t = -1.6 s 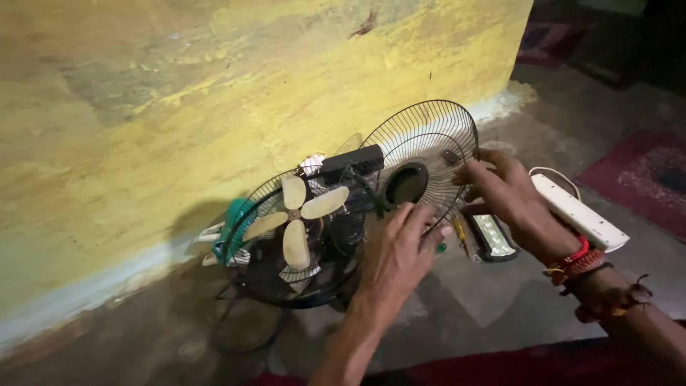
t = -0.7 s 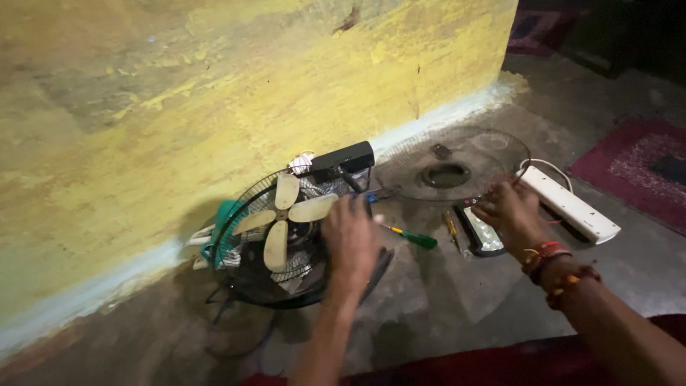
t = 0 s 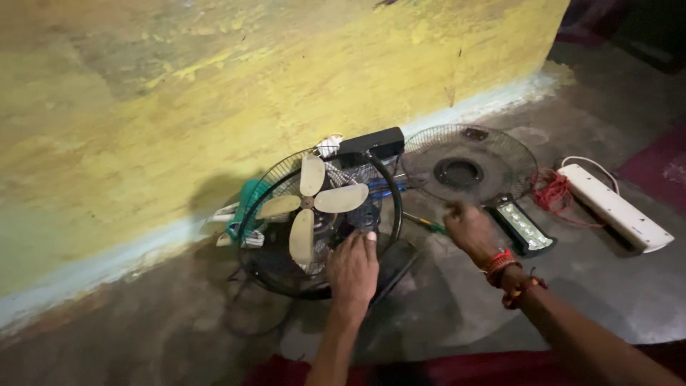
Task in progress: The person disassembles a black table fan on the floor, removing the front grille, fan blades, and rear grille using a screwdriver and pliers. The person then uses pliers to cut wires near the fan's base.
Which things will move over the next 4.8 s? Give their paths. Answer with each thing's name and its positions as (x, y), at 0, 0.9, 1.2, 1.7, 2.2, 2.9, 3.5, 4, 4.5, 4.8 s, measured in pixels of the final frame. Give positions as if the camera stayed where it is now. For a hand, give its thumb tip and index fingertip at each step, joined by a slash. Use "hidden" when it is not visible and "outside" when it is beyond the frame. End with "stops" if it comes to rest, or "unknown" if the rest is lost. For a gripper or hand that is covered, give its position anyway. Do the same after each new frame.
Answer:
black plastic grille rim ring: (319, 227) (324, 226) (319, 225) (311, 212) (305, 187) (417, 149) (469, 144) (455, 155) stops
left hand: (370, 235)/(362, 235) (262, 227)/(250, 225) (241, 251)/(238, 253) (222, 241)/(220, 246) (231, 223)/(244, 228) (349, 132)/(346, 130) (420, 164)/(396, 151) (353, 199)/(339, 194) (284, 222)/(241, 226) (260, 235)/(256, 250)
right hand: (448, 217)/(450, 206) (417, 214)/(420, 205) (372, 235)/(373, 209) (372, 226)/(376, 213) (363, 245)/(364, 232) (514, 174)/(510, 159) (533, 190)/(532, 153) (421, 215)/(430, 206) (369, 225)/(400, 206) (377, 235)/(394, 215)

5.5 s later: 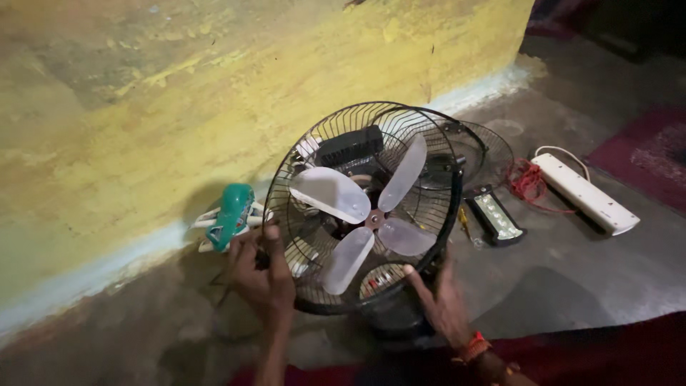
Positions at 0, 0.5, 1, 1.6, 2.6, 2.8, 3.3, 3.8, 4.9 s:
black table fan body with rear grille: (367, 214) (370, 205) (370, 213) (364, 215) (385, 223) (382, 223) (369, 222) (366, 214) (369, 225)
cream four-blade fan propeller: (374, 219) (378, 215) (375, 235) (366, 224) (369, 200) (363, 198) (347, 193) stops
left hand: (271, 231)/(271, 232) (287, 221)/(281, 229) (287, 245)/(274, 243) (283, 234)/(256, 220) (361, 271)/(333, 235) (341, 255)/(324, 251) (269, 186)/(281, 203) (262, 162)/(275, 186) (267, 181)/(260, 186)
right hand: (411, 272)/(452, 244) (396, 257)/(429, 226) (391, 261)/(412, 229) (439, 280)/(441, 250) (458, 203)/(484, 155) (448, 193)/(450, 162) (445, 207)/(455, 201) (407, 298)/(429, 241) (411, 310)/(428, 260)

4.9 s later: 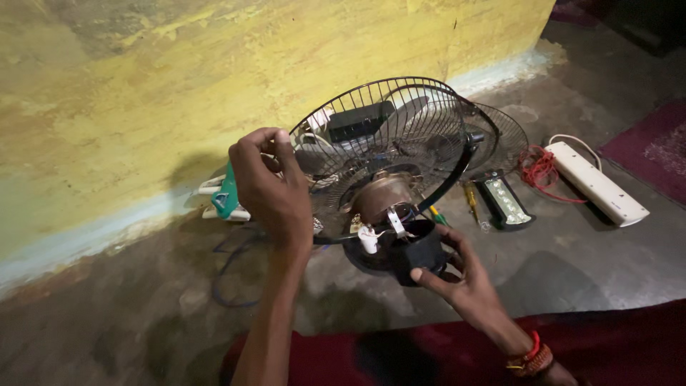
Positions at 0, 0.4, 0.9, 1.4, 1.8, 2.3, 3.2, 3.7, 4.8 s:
cream four-blade fan propeller: (362, 153) (363, 153) (362, 156) (362, 155) (363, 155) (366, 169) stops
green and yellow screwdriver: (437, 218) (437, 218) (437, 218) (437, 218) (437, 218) (437, 218) (437, 218) (453, 240) (569, 180)
left hand: (283, 132)/(275, 136) (283, 137)/(276, 140) (280, 141)/(273, 147) (284, 150)/(272, 154) (344, 235)/(341, 234) (371, 256)/(358, 236) (363, 252)/(347, 231) (381, 265)/(363, 242) (368, 202)/(334, 167)
right hand: (418, 277)/(438, 230) (403, 274)/(429, 226) (386, 237)/(420, 195) (384, 223)/(415, 194) (384, 219)/(412, 189) (394, 232)/(407, 202) (453, 251)/(447, 235) (458, 267)/(466, 247) (644, 187)/(617, 182)

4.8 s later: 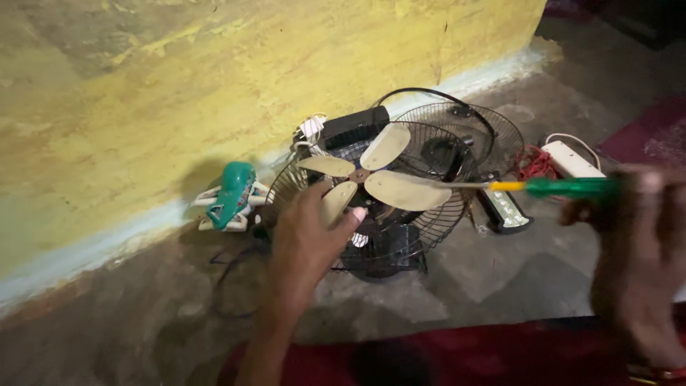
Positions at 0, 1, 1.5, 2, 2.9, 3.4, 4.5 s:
green and yellow screwdriver: (541, 187) (440, 209) (436, 209) (432, 209) stops
left hand: (361, 208)/(327, 174) (369, 216)/(346, 206) (359, 188)/(349, 173) (358, 187)/(348, 174) (358, 181)/(350, 170) (357, 182)/(349, 169) (377, 202)/(354, 166)
right hand: (633, 185)/(608, 181) (465, 228)/(488, 217) (459, 225)/(479, 215) (458, 231)/(480, 220) (449, 225)/(471, 214) (456, 225)/(475, 211) (455, 233)/(475, 224)

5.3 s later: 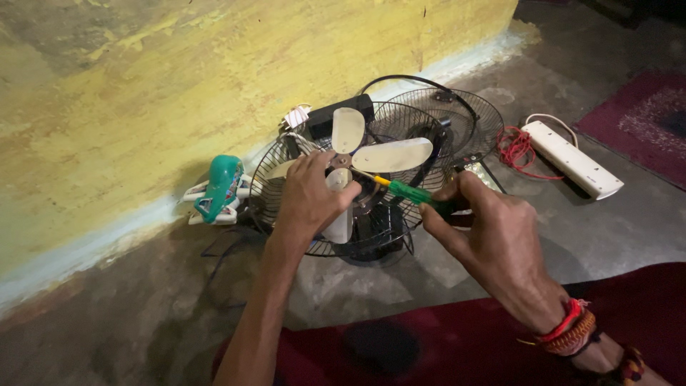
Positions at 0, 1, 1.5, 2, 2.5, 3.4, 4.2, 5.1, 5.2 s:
green and yellow screwdriver: (402, 190) (397, 192) (387, 180) (382, 186) (381, 187) (391, 198) (389, 192) (391, 197) (393, 198)
left hand: (355, 188)/(333, 155) (354, 185)/(333, 158) (359, 194)/(334, 159) (358, 195)/(332, 158) (357, 195)/(335, 156) (360, 193)/(334, 151) (364, 191)/(333, 155) (364, 196)/(349, 170) (355, 191)/(337, 160)
right hand: (433, 209)/(447, 200) (411, 206)/(410, 189) (381, 191)/(401, 178) (378, 186)/(392, 187) (377, 188)/(395, 186) (372, 186)/(377, 193) (387, 186)/(391, 170) (393, 210)/(408, 197) (396, 209)/(408, 189)

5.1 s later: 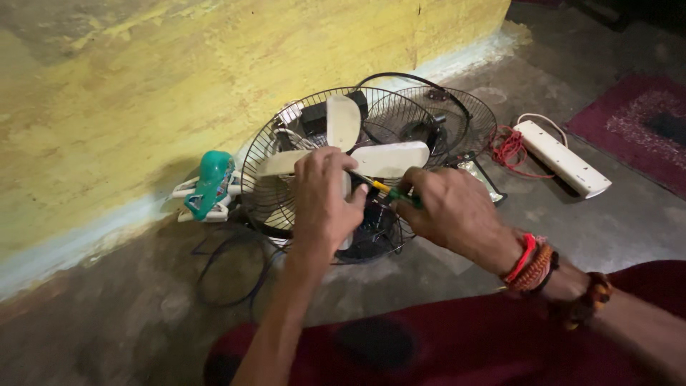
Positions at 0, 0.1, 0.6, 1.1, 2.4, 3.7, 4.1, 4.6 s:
cream four-blade fan propeller: (341, 161) (340, 162) (342, 161) (341, 162) (348, 159) (570, 50) (525, 134) (494, 168)
green and yellow screwdriver: (393, 193) (395, 194) (400, 189) (391, 193) (413, 174) (617, 74) (559, 127) (515, 163)
left hand: (365, 192)/(350, 166) (356, 187)/(338, 155) (357, 184)/(329, 144) (357, 185)/(329, 146) (361, 169)/(330, 128) (582, 55)/(590, 50) (505, 149)/(512, 145) (480, 162)/(472, 150)
right hand: (395, 206)/(410, 193) (398, 205)/(410, 185) (402, 196)/(404, 168) (387, 198)/(396, 161) (412, 178)/(421, 169) (576, 67)/(574, 56) (538, 136)/(541, 125) (502, 167)/(509, 160)

